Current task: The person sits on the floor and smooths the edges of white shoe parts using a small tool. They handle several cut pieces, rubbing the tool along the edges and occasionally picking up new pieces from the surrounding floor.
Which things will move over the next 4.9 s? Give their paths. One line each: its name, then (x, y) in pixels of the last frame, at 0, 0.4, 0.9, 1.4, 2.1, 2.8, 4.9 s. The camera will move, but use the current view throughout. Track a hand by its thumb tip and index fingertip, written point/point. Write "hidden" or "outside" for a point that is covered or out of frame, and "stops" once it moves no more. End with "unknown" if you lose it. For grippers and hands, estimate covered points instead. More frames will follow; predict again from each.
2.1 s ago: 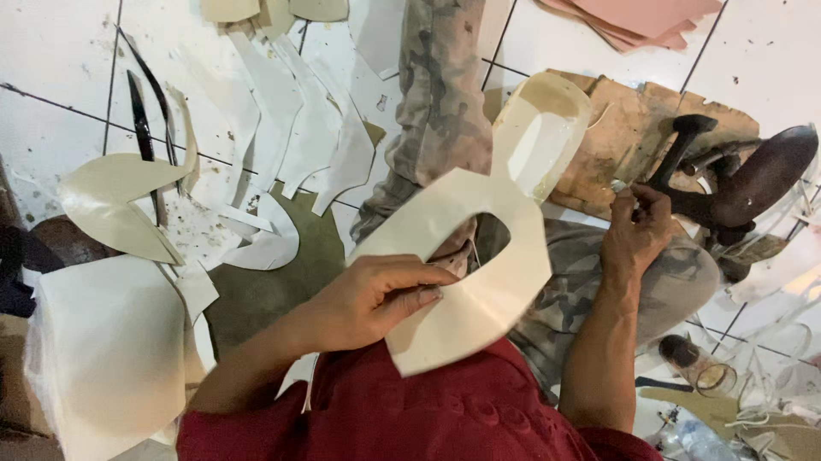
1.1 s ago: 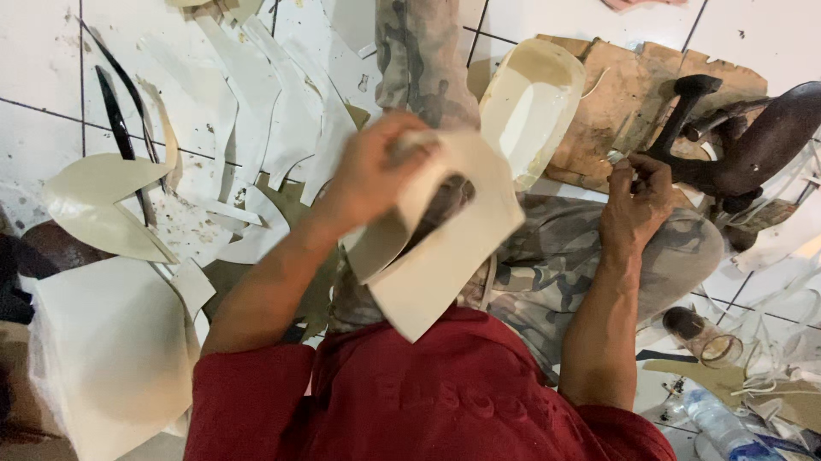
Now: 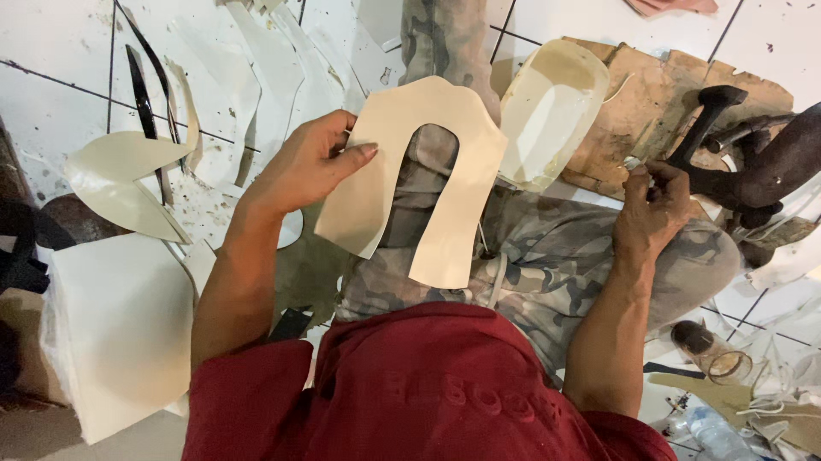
cream U-shaped shoe upper: (462, 134) (462, 134) (468, 136) (470, 134) (334, 123) (91, 260) (133, 241)
left hand: (370, 148)/(367, 146) (370, 147)/(373, 143) (368, 157)/(373, 139) (395, 135)/(396, 108) (219, 163)/(213, 140) (126, 177)/(109, 172) outside

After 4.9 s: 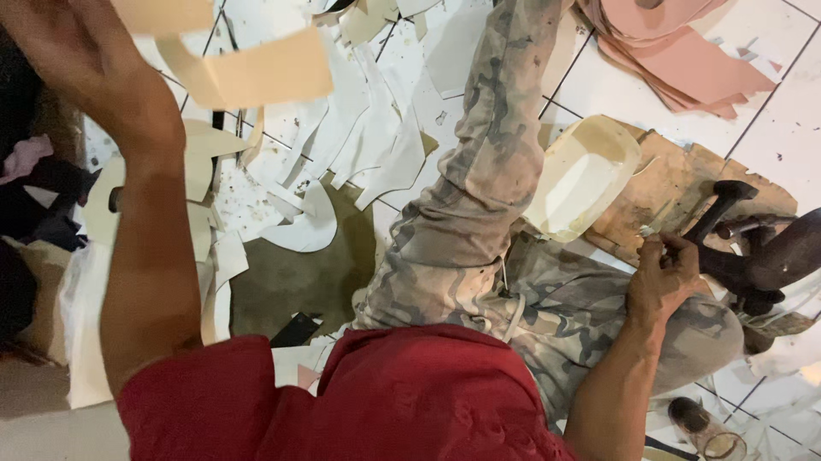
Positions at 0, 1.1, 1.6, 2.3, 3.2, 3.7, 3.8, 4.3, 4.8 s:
cream V-shaped shoe upper: (237, 70) (521, 180) (521, 190) (78, 176) (106, 228) stops
white L-shaped strip with glossy black reverse: hidden hidden hidden hidden (330, 16) (336, 5) (337, 2) (378, 7) (491, 35)
left hand: (68, 12)/(59, 0) (461, 301)/(464, 290) (512, 166)/(523, 103) (52, 193)/(56, 202) (335, 43)/(323, 27) (330, 3)/(328, 5) outside outside (451, 78)/(456, 89)

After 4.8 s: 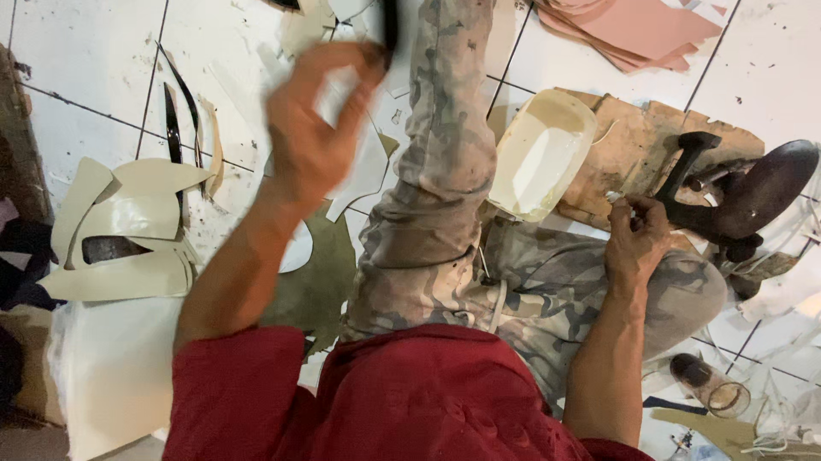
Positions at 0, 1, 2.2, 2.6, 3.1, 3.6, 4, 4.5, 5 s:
white L-shaped strip with glossy black reverse: (389, 32) (470, 110) (559, 130) (561, 138) (560, 141) (561, 145) (569, 140) (557, 151) (563, 146)
small whitish rubbing tool: (614, 197) (614, 202) (558, 182) (560, 182) (547, 187) (557, 176) (555, 171) (553, 178) (536, 188)
left hand: (361, 81)/(373, 91) (459, 163)/(466, 126) (545, 154)/(565, 119) (538, 167)/(572, 125) (539, 173)/(571, 130) (537, 179)/(569, 137) (538, 179)/(570, 148) (534, 177)/(570, 136) (522, 190)/(566, 134)
right hand: (623, 204)/(626, 202) (626, 206)/(629, 200) (563, 186)/(566, 183) (571, 185)/(574, 182) (559, 188)/(561, 185) (563, 179)/(567, 177) (565, 177)/(566, 172) (561, 182)/(560, 176) (545, 185)/(547, 184)

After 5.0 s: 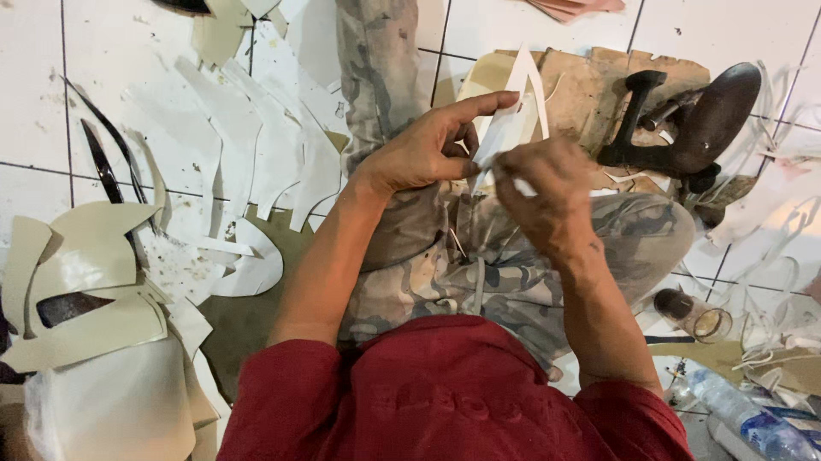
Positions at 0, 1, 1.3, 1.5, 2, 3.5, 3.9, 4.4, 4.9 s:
white L-shaped strip with glossy black reverse: (511, 115) (516, 114) (513, 120) (519, 102) (502, 121) (503, 117) (488, 103) (483, 99) (497, 121)
small whitish rubbing tool: (491, 164) (497, 155) (528, 105) (521, 117) (521, 102) hidden hidden hidden (517, 141)
left hand: (479, 168)/(512, 102) (478, 162)/(508, 100) (491, 160)/(511, 100) (494, 128)/(509, 95) (491, 140)/(516, 85) (473, 105)/(481, 73) (473, 108)/(482, 75) (480, 122)/(489, 65) (484, 157)/(512, 89)
right hand: (500, 160)/(501, 159) (506, 152)/(509, 150) (541, 107)/(539, 102) (531, 119)/(532, 114) (533, 107)/(531, 104) (495, 149)/(498, 158) (508, 180)/(516, 175) (554, 175)/(549, 170) (525, 144)/(529, 138)

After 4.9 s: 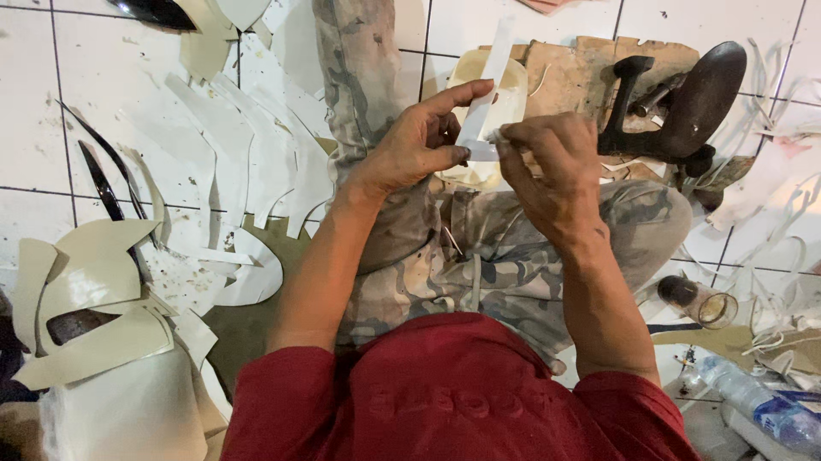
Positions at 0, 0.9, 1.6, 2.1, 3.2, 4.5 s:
white L-shaped strip with glossy black reverse: (477, 118) (476, 125) (480, 132) (475, 140) (459, 165) (441, 55)
small whitish rubbing tool: (496, 137) (491, 118) (474, 156) (492, 127) (513, 90) hidden
left hand: (467, 154)/(489, 85) (464, 166)/(492, 95) (458, 165)/(484, 100) (464, 154)/(485, 98) (451, 176)/(494, 96) (449, 59)/(439, 39)
right hand: (505, 140)/(508, 133) (503, 123)/(505, 117) (486, 151)/(483, 147) (501, 127)/(500, 125) (530, 93)/(530, 89) (471, 151)/(478, 159)

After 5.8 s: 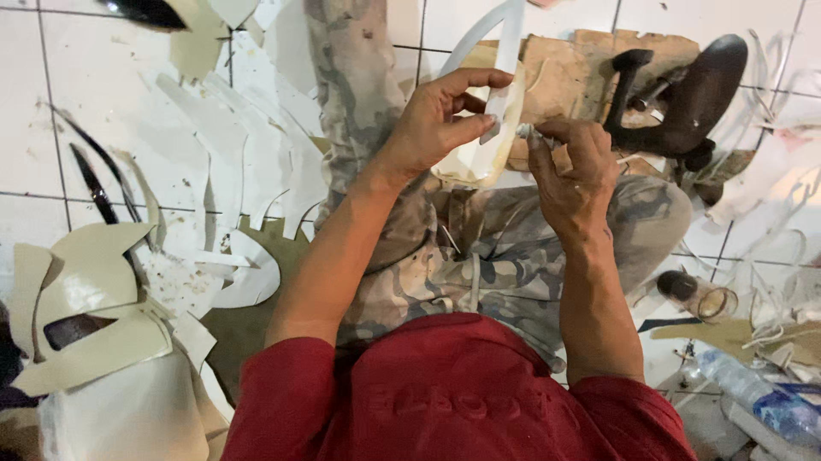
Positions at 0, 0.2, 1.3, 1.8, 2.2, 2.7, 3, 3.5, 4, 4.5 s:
white L-shaped strip with glossy black reverse: (507, 51) (514, 57) (526, 75) (506, 54) (510, 58) (520, 66) (516, 83) (521, 88) (509, 103) (510, 115)
small whitish rubbing tool: (525, 132) (528, 133) (522, 123) (526, 91) (515, 108) (501, 129) (520, 119) (515, 110) (502, 133) (513, 123)
left hand: (490, 117)/(507, 81) (487, 135)/(513, 91) (486, 154)/(520, 92) (473, 140)/(500, 72) (480, 122)/(500, 82) (476, 143)/(512, 80) (471, 147)/(514, 82) (490, 128)/(512, 92) (478, 152)/(520, 80) (480, 153)/(529, 82)
right hand: (537, 139)/(541, 129) (541, 140)/(543, 132) (533, 131)/(530, 125) (548, 99)/(538, 94) (480, 136)/(475, 139) (513, 127)/(515, 127) (523, 121)/(524, 120) (526, 112)/(528, 107) (516, 130)/(515, 128) (526, 121)/(526, 115)

